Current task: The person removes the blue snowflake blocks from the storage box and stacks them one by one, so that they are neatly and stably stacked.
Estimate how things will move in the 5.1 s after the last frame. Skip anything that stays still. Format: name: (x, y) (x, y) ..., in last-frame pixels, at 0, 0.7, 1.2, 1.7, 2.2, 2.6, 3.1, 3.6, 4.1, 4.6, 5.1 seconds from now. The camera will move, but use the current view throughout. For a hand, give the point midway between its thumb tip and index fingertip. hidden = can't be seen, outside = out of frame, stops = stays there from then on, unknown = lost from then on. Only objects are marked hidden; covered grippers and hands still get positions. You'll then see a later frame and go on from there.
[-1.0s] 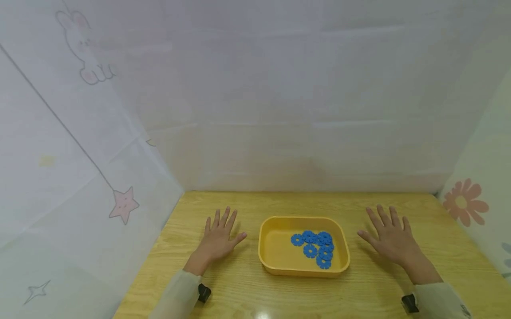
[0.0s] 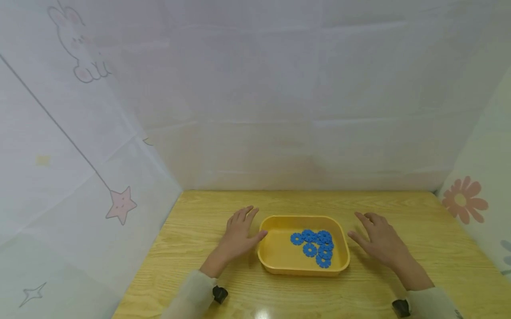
blue snowflake block: (309, 235) (309, 235) (309, 235) (309, 235) (309, 235) (309, 235) (309, 235) (309, 238) (310, 237) (305, 234) (275, 225)
left hand: (256, 220) (279, 225) (290, 230) (298, 232) (301, 237) (302, 238) (303, 240) (303, 240) (303, 241) (299, 237) (268, 226)
right hand: (346, 222) (337, 228) (334, 234) stops

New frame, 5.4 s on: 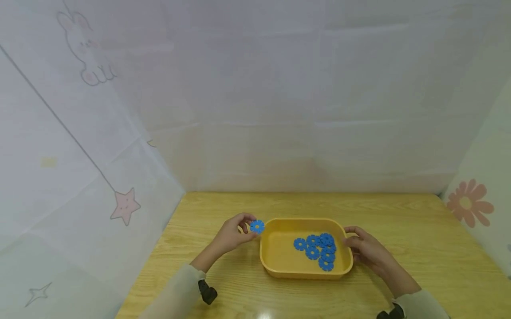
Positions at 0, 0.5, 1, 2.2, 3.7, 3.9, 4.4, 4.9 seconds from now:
blue snowflake block: (257, 227) (243, 230) (243, 235) stops
left hand: (251, 228) (237, 232) (236, 237) (250, 224) (317, 240) stops

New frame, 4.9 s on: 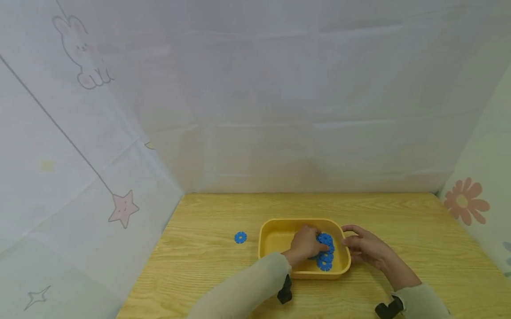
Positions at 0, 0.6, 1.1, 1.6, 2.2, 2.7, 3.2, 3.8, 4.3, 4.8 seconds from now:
blue snowflake block: (325, 239) (326, 240) (327, 241) (327, 242) (328, 243) (328, 242) (329, 242) (324, 241) (308, 235) (280, 228)
left hand: (319, 241) (320, 243) (322, 244) (322, 244) (322, 245) (323, 245) (325, 245) (321, 244) (305, 238) (274, 229)

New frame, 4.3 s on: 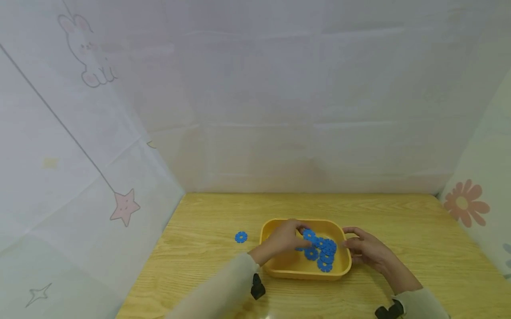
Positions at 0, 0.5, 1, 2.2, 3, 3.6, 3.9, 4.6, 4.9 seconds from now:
blue snowflake block: (309, 235) (280, 227) (257, 224) (240, 233) stops
left hand: (305, 238) (275, 229) (252, 226) (235, 234) (235, 236) (256, 222) (284, 229) (314, 239) (318, 243)

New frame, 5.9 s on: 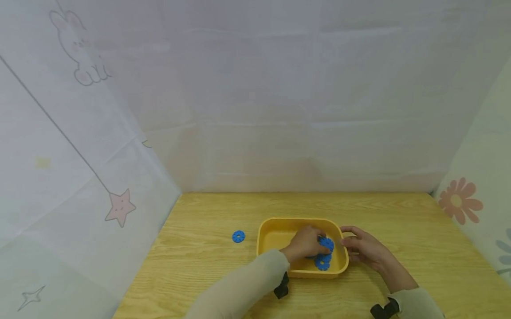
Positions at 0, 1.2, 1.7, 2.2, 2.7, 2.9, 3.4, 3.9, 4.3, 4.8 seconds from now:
blue snowflake block: (327, 244) (326, 242) (317, 238) (301, 231) (282, 225) (276, 224) (263, 223) (247, 224) (240, 227) (239, 232)
left hand: (322, 245) (322, 246) (314, 242) (298, 234) (277, 226) (271, 225) (258, 223) (243, 224) (236, 227) (234, 233)

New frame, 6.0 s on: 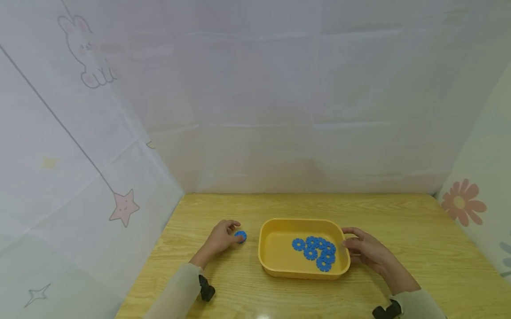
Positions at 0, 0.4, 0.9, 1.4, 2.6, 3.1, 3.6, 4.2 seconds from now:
blue snowflake block: (298, 245) (298, 245) (298, 245) (298, 245) (298, 245) (299, 244) (296, 244) (292, 234)
left hand: (236, 231) (252, 220) (274, 225) (288, 233) (293, 246) (293, 247) (290, 247) (286, 236)

